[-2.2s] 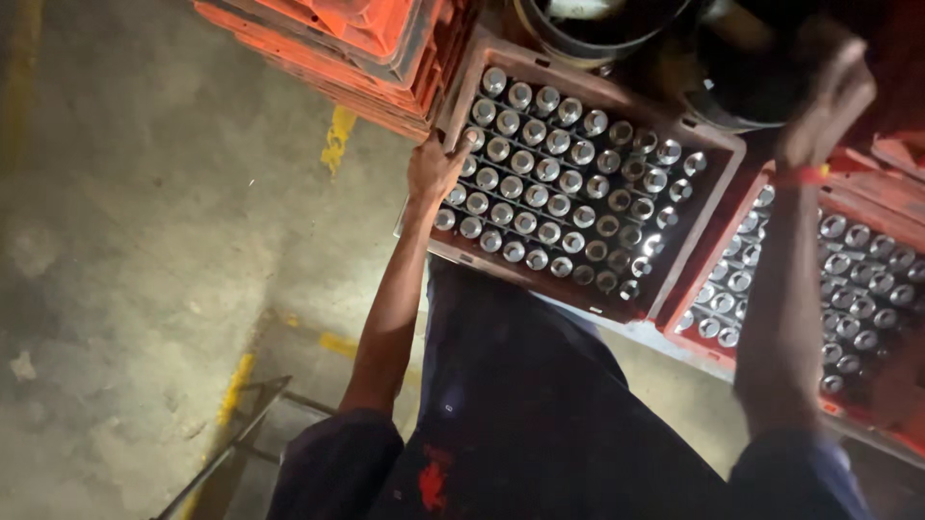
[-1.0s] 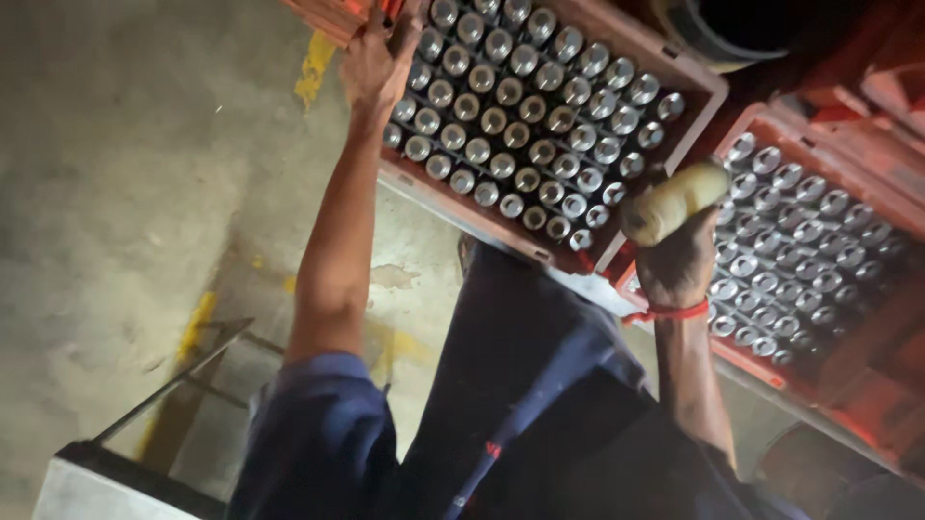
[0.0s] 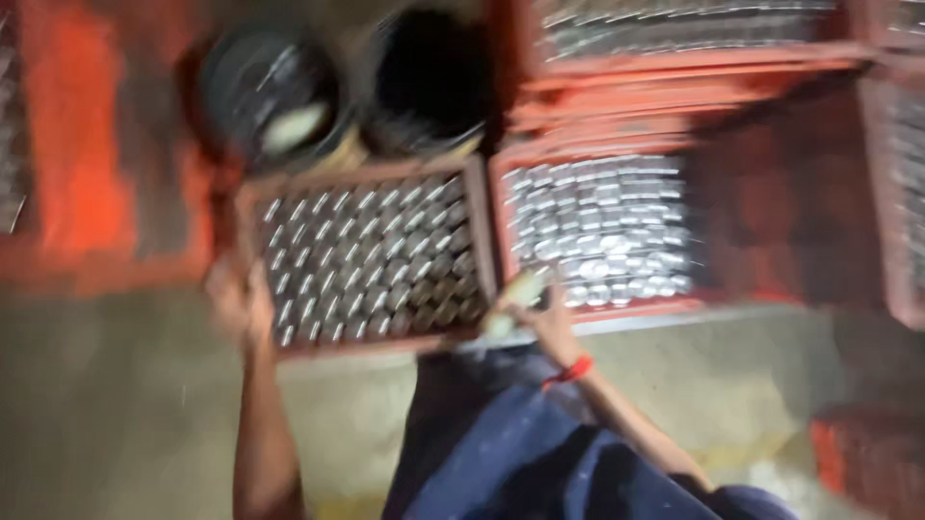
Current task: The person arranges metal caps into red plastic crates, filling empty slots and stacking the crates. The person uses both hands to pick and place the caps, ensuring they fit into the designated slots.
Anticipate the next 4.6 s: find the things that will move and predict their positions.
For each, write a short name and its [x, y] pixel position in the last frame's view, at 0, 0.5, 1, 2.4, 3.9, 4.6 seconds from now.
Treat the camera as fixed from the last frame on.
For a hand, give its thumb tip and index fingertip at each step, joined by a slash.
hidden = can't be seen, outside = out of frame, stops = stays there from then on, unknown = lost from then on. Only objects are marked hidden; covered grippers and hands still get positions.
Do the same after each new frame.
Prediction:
pale plastic cylinder tool: [516, 300] [463, 310] [564, 243] [705, 220] [675, 237] [640, 232]
small dark metal cap: hidden [564, 289] outside hidden hidden hidden
left hand: [260, 259]/[238, 256] [485, 311]/[482, 294] [582, 267]/[581, 239] [694, 227]/[731, 203] [677, 248]/[705, 222] [660, 205]/[681, 182]
right hand: [508, 306]/[536, 271] [566, 288]/[581, 267] outside outside outside outside

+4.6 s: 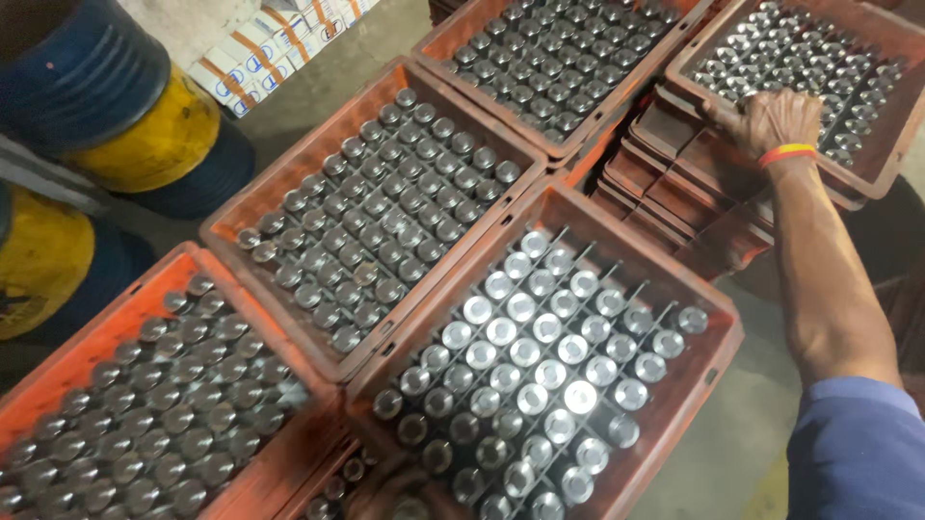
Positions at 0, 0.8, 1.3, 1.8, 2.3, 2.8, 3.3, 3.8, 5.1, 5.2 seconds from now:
pale plastic cylinder tool: [409, 510] [385, 508] [372, 506] [403, 457] [409, 463] [499, 361] [622, 230] [664, 191] [605, 223] [603, 225]
tall stack of red crates of metal caps: [535, 378] [535, 378] [535, 378] [542, 368] [568, 377] [641, 282] [742, 171] [754, 162] [739, 144] [737, 141]
stack of faded red crates of shiny caps: [802, 79] [845, 17] [851, 49] stops
small dark metal cap: hidden hidden [746, 176] hidden hidden hidden [921, 237] hidden hidden hidden
left hand: [419, 452]/[412, 427] [348, 416]/[326, 398] [382, 452]/[366, 426] [416, 450]/[410, 424] [426, 433]/[416, 417] [507, 358]/[494, 341] [629, 236]/[613, 210] [686, 207]/[665, 164] [640, 190]/[613, 197] [635, 192]/[611, 196]
right hand: [710, 108]/[758, 119] [741, 63]/[784, 82] [736, 165]/[732, 161] [691, 312]/[669, 312] [702, 341]/[683, 348] [774, 243]/[757, 262] [910, 203]/[917, 217] [813, 189]/[894, 169] [780, 113]/[783, 121] [772, 113]/[776, 122]

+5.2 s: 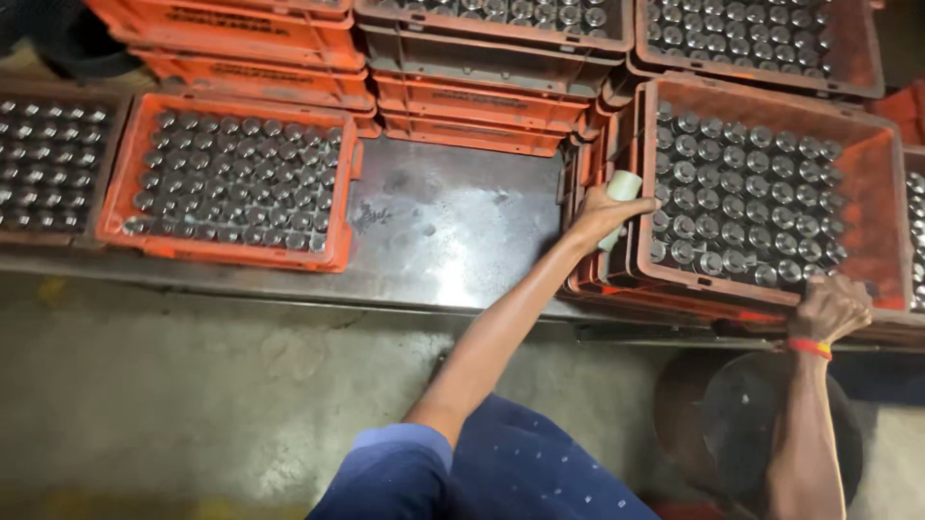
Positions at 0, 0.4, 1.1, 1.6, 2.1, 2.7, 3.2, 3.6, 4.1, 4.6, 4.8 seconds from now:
pale plastic cylinder tool: [617, 202] [588, 198] [567, 192] [356, 399] [259, 378] [179, 340] [328, 331] [434, 324] [348, 381] [287, 377] [238, 375]
short stack of red crates of metal caps: [234, 181] [234, 181] [234, 181] [234, 181] [261, 184] [279, 252] [436, 241] [474, 226] stops
tall stack of red crates of metal caps: [763, 199] [743, 191] [755, 177] [677, 216] [677, 216] [677, 216] [677, 216] [677, 216] [677, 216] hidden hidden
small dark metal cap: hidden hidden hidden [454, 295] [375, 205] [474, 240] [552, 268] [548, 264] [446, 292] [345, 319] [317, 303]
left hand: [663, 198]/[646, 191] [627, 187]/[609, 165] [595, 172]/[583, 188] [359, 366]/[357, 370] [248, 348]/[248, 352] [189, 302]/[208, 302] [371, 322]/[378, 323] [434, 292]/[435, 296] [342, 348]/[345, 349] [277, 356]/[281, 352] [236, 347]/[237, 346]
right hand: [822, 275]/[817, 288] [798, 253]/[799, 271] [782, 228]/[787, 239] [448, 283]/[440, 272] [349, 199]/[365, 201] [374, 290]/[382, 278] [531, 272]/[550, 257] [543, 269]/[554, 248] [472, 266]/[492, 230] [348, 323]/[349, 305] [312, 311]/[315, 291]

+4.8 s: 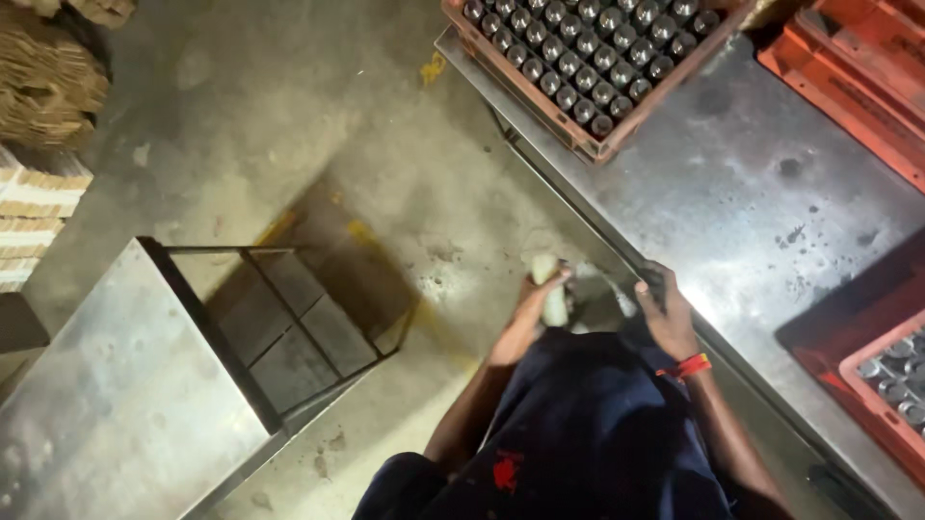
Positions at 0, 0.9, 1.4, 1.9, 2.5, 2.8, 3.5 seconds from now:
pale plastic cylinder tool: [549, 289] outside [460, 2] [522, 119] [587, 106] [598, 103] [623, 127]
stack of brownish crates of metal caps: [593, 51] [592, 22] [583, 43] [670, 161] [733, 177] [746, 177] [738, 167]
left hand: [566, 269]/[561, 262] outside [489, 13]/[489, 11] [546, 122]/[546, 121] [621, 110]/[608, 114] [631, 115]/[615, 108] [658, 134]/[633, 126]
right hand: [644, 287]/[655, 267] [655, 135]/[665, 145] [641, 167]/[637, 185] [741, 289]/[725, 302] [814, 269]/[790, 286] [821, 258]/[800, 275] unknown

